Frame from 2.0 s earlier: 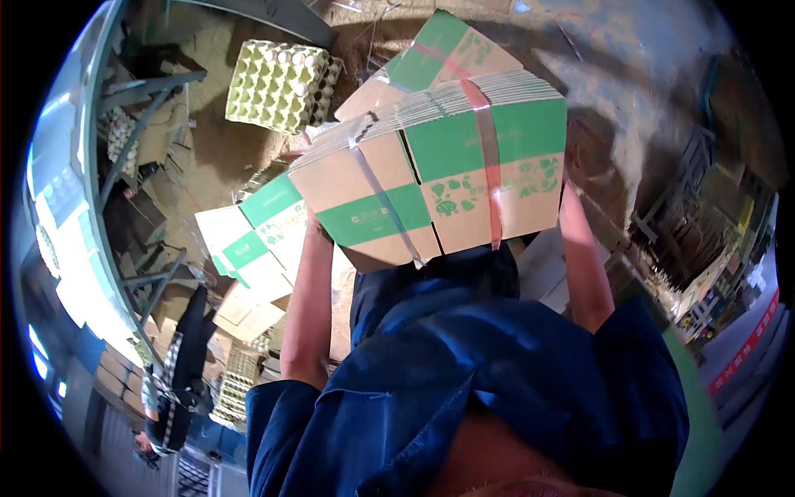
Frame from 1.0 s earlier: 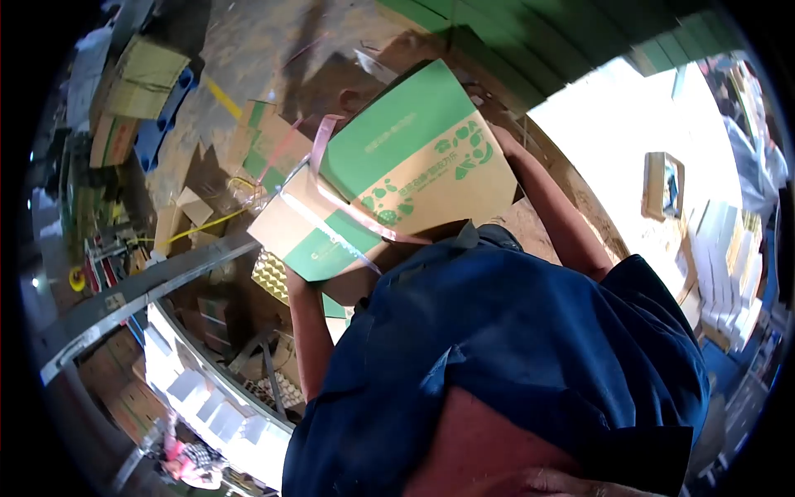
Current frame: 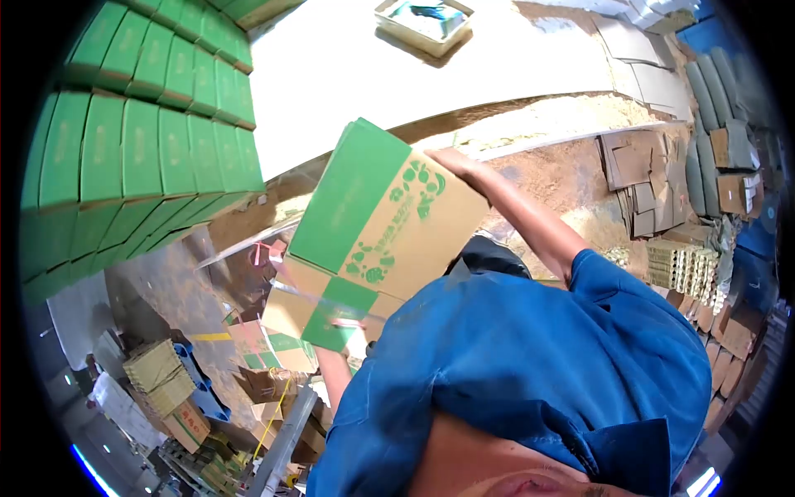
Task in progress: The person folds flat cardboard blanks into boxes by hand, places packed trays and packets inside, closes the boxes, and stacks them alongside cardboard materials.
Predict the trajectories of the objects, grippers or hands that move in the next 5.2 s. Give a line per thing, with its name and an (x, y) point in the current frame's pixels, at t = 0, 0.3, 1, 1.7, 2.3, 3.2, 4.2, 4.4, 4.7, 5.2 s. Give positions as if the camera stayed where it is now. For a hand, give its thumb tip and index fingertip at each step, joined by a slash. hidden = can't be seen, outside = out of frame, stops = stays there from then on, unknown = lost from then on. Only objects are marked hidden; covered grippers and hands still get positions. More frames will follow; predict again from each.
bundle of flat green and brown box blanks: (373, 236) (433, 177) (478, 132) (499, 132) (528, 103) (525, 64) (532, 64) (527, 61) (533, 64) (540, 60)
clear plastic strap: (325, 303) (390, 238) (465, 177) (497, 160) (527, 121) hidden hidden hidden hidden hidden
left hand: (293, 284)/(301, 263) (349, 235)/(360, 214) (440, 179)/(448, 158) (481, 173)/(485, 151) (534, 153)/(538, 148) (534, 175)/(529, 170) (460, 19)/(434, 14) (461, 20)/(429, 20) (478, 42)/(448, 42) (508, 65)/(481, 73)
right hand: (415, 156)/(411, 167) (477, 87)/(471, 95) (502, 50)/(504, 62) (571, 80)/(565, 84) (589, 112)/(576, 111) (586, 82)/(576, 85) (580, 92)/(569, 95) (581, 91)/(571, 91) (596, 72)/(582, 75) (588, 44)/(577, 52)

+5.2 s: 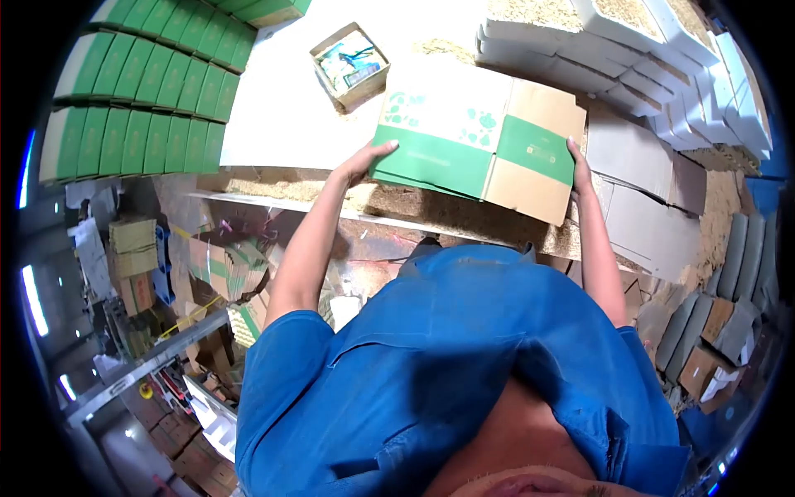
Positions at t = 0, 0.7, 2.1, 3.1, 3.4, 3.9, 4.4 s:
bundle of flat green and brown box blanks: (478, 139) (396, 107) stops
green and brown cardboard box: hidden (480, 124) (487, 163) (492, 133) (493, 140) (497, 153) (501, 136)
left hand: (399, 142)/(393, 136) (375, 150)/(364, 130) (357, 156)/(366, 127) (438, 169)/(439, 108) (448, 150)/(401, 68) (445, 142)/(434, 89) (420, 108)/(420, 80)
right hand: (568, 139)/(554, 143) (590, 109)/(594, 96) (629, 181)/(634, 138) (548, 125)/(547, 107) (569, 107)/(566, 77) (572, 184)/(582, 149) (540, 186)/(598, 128)

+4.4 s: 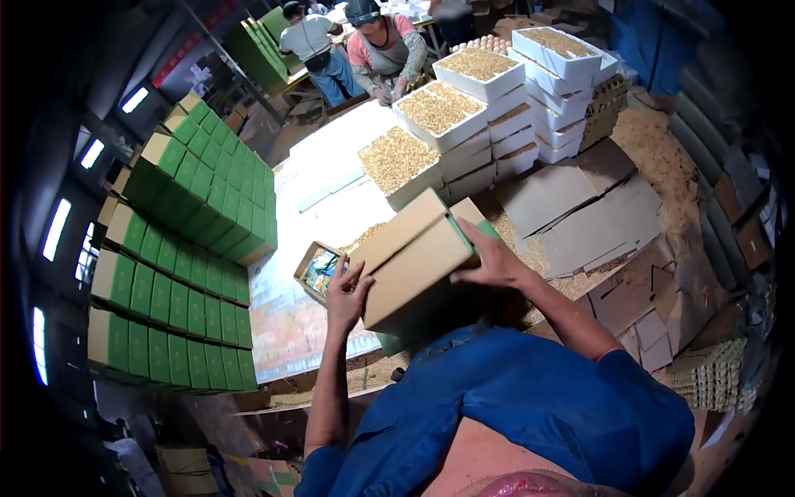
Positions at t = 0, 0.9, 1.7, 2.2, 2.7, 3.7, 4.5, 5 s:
green and brown cardboard box: (412, 263) (421, 281) (427, 271) (426, 271) (427, 274) (424, 279) (430, 268) (440, 260)
white foam tray packed with husks: (439, 113) (439, 113) (440, 111) (457, 132) (464, 145) (424, 268) (440, 274) (440, 274)
left hand: (368, 277)/(360, 262) (373, 290)/(381, 285) (387, 298)/(383, 283) (385, 298)/(382, 281) (385, 297)/(384, 282) (371, 292)/(379, 282) (380, 293)/(386, 288) (377, 290)/(387, 294)
right hand: (455, 274)/(460, 214) (419, 220)/(450, 215) (456, 116)/(461, 120) (483, 137)/(485, 141) (492, 142)/(490, 138) (444, 241)/(446, 234) (469, 213)/(469, 208) (534, 241)/(533, 212)

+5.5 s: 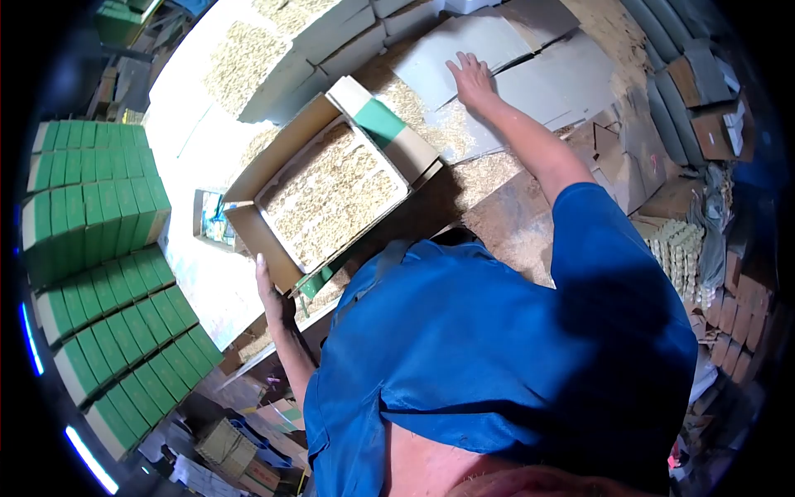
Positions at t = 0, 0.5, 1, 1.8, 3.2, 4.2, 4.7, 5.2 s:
green and brown cardboard box: (323, 193) (321, 194) (301, 227) (303, 199) (313, 195) (313, 195) (322, 194) (319, 199)
plain cardboard sheet: (462, 56) (453, 50) (283, 192) (285, 234) (310, 209) (221, 305) stops
small blue and white packet: hidden hidden hidden hidden (188, 231) (227, 304) stops
left hand: (255, 256)/(273, 249) (257, 260)/(269, 249) (262, 255)/(278, 246) (251, 260)/(257, 235) (185, 233)/(188, 235) (243, 244)/(219, 226) (279, 246)/(282, 236) (297, 252)/(276, 229)
right hand: (464, 84)/(451, 64) (454, 54)/(443, 48) (205, 78)/(202, 80) (271, 220)/(247, 216) (321, 224)/(287, 209) (381, 128)/(376, 104) (347, 178)/(359, 136) (364, 170)/(367, 164)

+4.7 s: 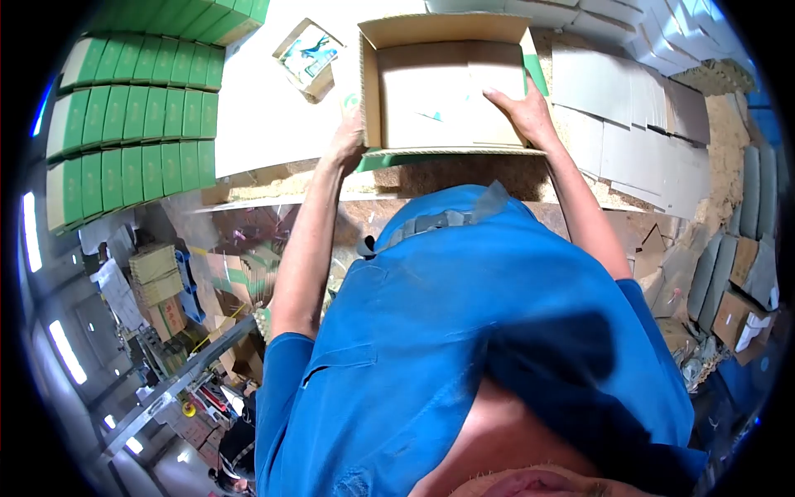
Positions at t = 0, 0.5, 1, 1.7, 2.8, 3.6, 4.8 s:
green and brown cardboard box: (450, 89) (438, 93) (262, 135) (277, 125) (288, 118) (250, 119) (250, 119)
green and brown cardboard box: hidden hidden (412, 87) (412, 87) (412, 87) (435, 92) (406, 99)
small open carton of packets: (309, 56) (309, 56) (309, 56) (309, 56) (354, 21) (369, 13) (369, 13)
left hand: (377, 102)/(379, 99) (388, 120)/(377, 89) (240, 168)/(236, 151) (257, 149)/(249, 126) (264, 142)/(257, 126) (226, 145)/(227, 138) (269, 97)/(283, 95)
right hand: (487, 94)/(515, 73) (508, 99)/(507, 98) (297, 107)/(311, 102) (300, 108)/(317, 101) (392, 26)/(390, 23) (526, 98)/(544, 83) (573, 46)/(603, 43)

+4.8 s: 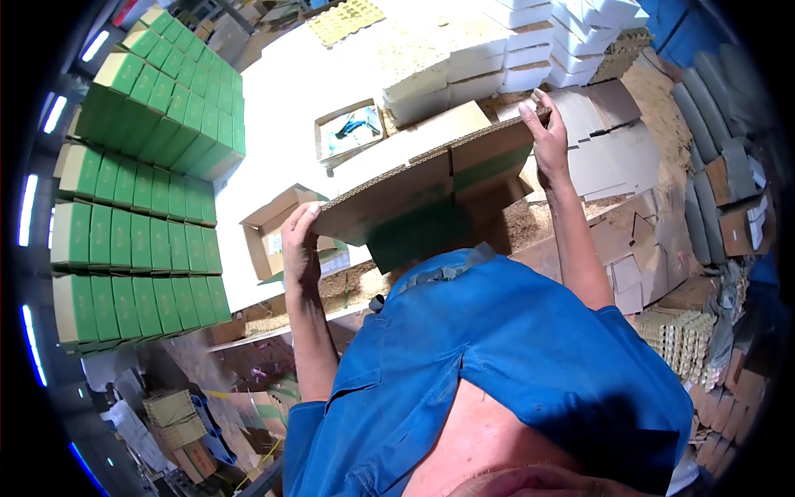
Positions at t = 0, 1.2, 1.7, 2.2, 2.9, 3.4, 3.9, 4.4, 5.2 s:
green and brown cardboard box: (429, 184) (405, 163) (394, 166) (397, 169) (403, 172) (411, 216) (412, 184) stops
white foam tray packed with husks: (412, 52) (412, 52) (412, 52) (412, 52) (412, 52) (412, 52) (412, 52) (408, 51) (433, 87)
left hand: (311, 206)/(321, 203) (340, 179)/(325, 140) (369, 210)/(358, 173) (368, 187)/(307, 157) (347, 178)/(336, 157) (318, 206)/(350, 209) (345, 201)/(355, 199) (363, 212)/(351, 196) (363, 207)/(357, 189)
right hand: (521, 104)/(537, 91) (461, 103)/(459, 78) (422, 127)/(430, 102) (414, 90)/(415, 84) (458, 193)/(472, 146) (484, 228)/(469, 184) (425, 131)/(446, 127) (404, 60)/(410, 72) (496, 68)/(480, 74)

